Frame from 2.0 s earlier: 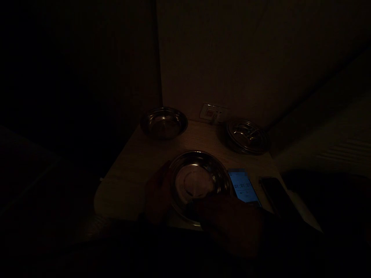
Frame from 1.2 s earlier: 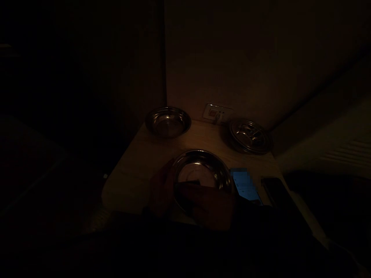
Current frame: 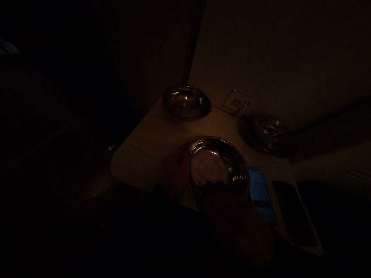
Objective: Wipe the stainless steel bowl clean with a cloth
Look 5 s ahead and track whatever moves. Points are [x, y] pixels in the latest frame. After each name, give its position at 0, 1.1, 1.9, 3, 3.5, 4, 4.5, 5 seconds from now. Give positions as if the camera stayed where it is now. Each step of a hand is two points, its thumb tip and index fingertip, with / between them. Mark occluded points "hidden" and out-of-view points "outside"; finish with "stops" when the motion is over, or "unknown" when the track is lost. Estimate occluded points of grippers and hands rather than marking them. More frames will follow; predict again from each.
stainless steel bowl: [217, 171] [220, 174] [219, 170] [220, 176] stops
dark cloth: [210, 193] [213, 195] [213, 183] [217, 194] [208, 189] [214, 176] [201, 173] [211, 194]
right hand: [212, 214]/[196, 202] [224, 211]/[205, 196] [220, 201]/[204, 186] [216, 203]/[208, 195] [209, 207]/[199, 190] [213, 187]/[202, 170] [201, 182]/[191, 166] [211, 211]/[200, 195]

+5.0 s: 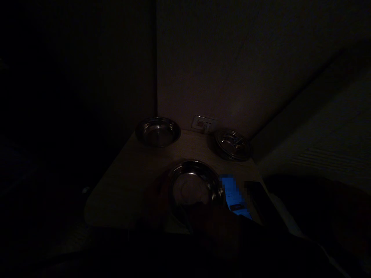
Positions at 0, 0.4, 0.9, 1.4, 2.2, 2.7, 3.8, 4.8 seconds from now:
stainless steel bowl: [195, 195] [195, 195] [193, 187] [192, 189] [193, 191] stops
dark cloth: [190, 212] [195, 213] [184, 205] [177, 190] [181, 198] [182, 185] [191, 209] [189, 209]
left hand: [169, 175]/[171, 171] [173, 170]/[175, 166] [167, 178]/[164, 169] [167, 175]/[167, 168] stops
right hand: [191, 229]/[180, 216] [192, 230]/[183, 220] [177, 223]/[171, 205] [172, 206]/[166, 196] [182, 215]/[174, 211] [179, 193]/[175, 179] [192, 223]/[181, 214] [186, 225]/[179, 215]

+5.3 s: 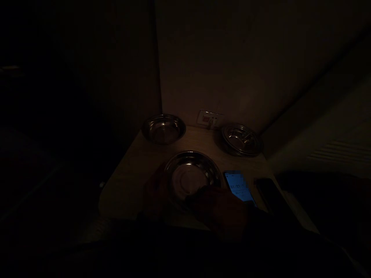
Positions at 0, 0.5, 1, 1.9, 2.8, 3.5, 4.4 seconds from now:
dark cloth: [198, 198] [183, 194] [178, 187] [193, 198] [179, 187] [189, 200] [188, 198]
left hand: [167, 169]/[165, 162] [167, 170]/[169, 164] [166, 170]/[168, 163] [169, 168]/[173, 162] [169, 170]/[173, 162] [170, 168]/[174, 162] [171, 173]/[169, 164]
right hand: [195, 216]/[186, 209] [179, 214]/[174, 204] [172, 205]/[166, 195] [195, 215]/[186, 210] [173, 198]/[168, 189] [192, 218]/[182, 210] [184, 208]/[183, 203]

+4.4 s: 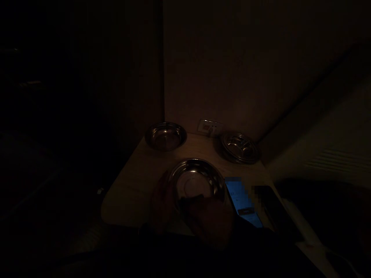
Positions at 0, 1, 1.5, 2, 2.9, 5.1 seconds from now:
stainless steel bowl: [196, 191] [197, 192] [196, 192] [198, 194] [200, 197] [200, 197]
dark cloth: [189, 205] [182, 186] [191, 209] [186, 202] [201, 209] [190, 208]
right hand: [186, 215]/[185, 211] [180, 195]/[179, 189] [197, 221]/[192, 216] [181, 221]/[175, 211] [209, 236]/[196, 223] [194, 222]/[188, 215]

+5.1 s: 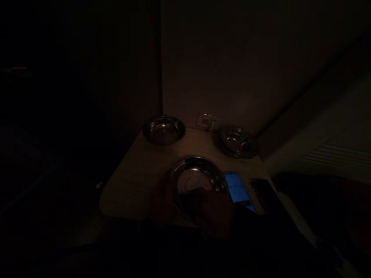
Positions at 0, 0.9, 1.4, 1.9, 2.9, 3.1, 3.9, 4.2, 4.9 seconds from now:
dark cloth: [189, 200] [184, 192] [188, 198] [194, 202] [184, 190] [193, 204] [198, 204] [196, 202] [192, 199]
right hand: [193, 214]/[187, 207] [175, 214]/[172, 203] [185, 220]/[180, 210] [195, 217]/[188, 211] [185, 204]/[178, 195] [199, 221]/[192, 214] [200, 227]/[192, 214] [197, 223]/[191, 213] [193, 223]/[186, 211]

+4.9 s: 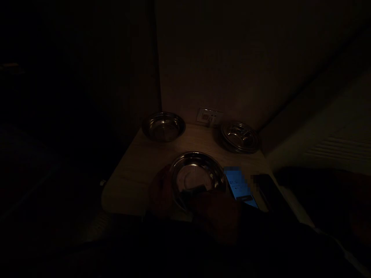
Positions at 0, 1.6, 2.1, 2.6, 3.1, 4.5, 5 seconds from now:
dark cloth: [192, 195] [186, 185] [189, 194] [200, 200] [198, 198] [184, 192] [183, 191]
right hand: [193, 219]/[186, 207] [185, 198]/[179, 191] [188, 207]/[182, 204] [207, 220]/[197, 213] [201, 219]/[192, 210] [178, 211]/[171, 198] [178, 216]/[171, 199]

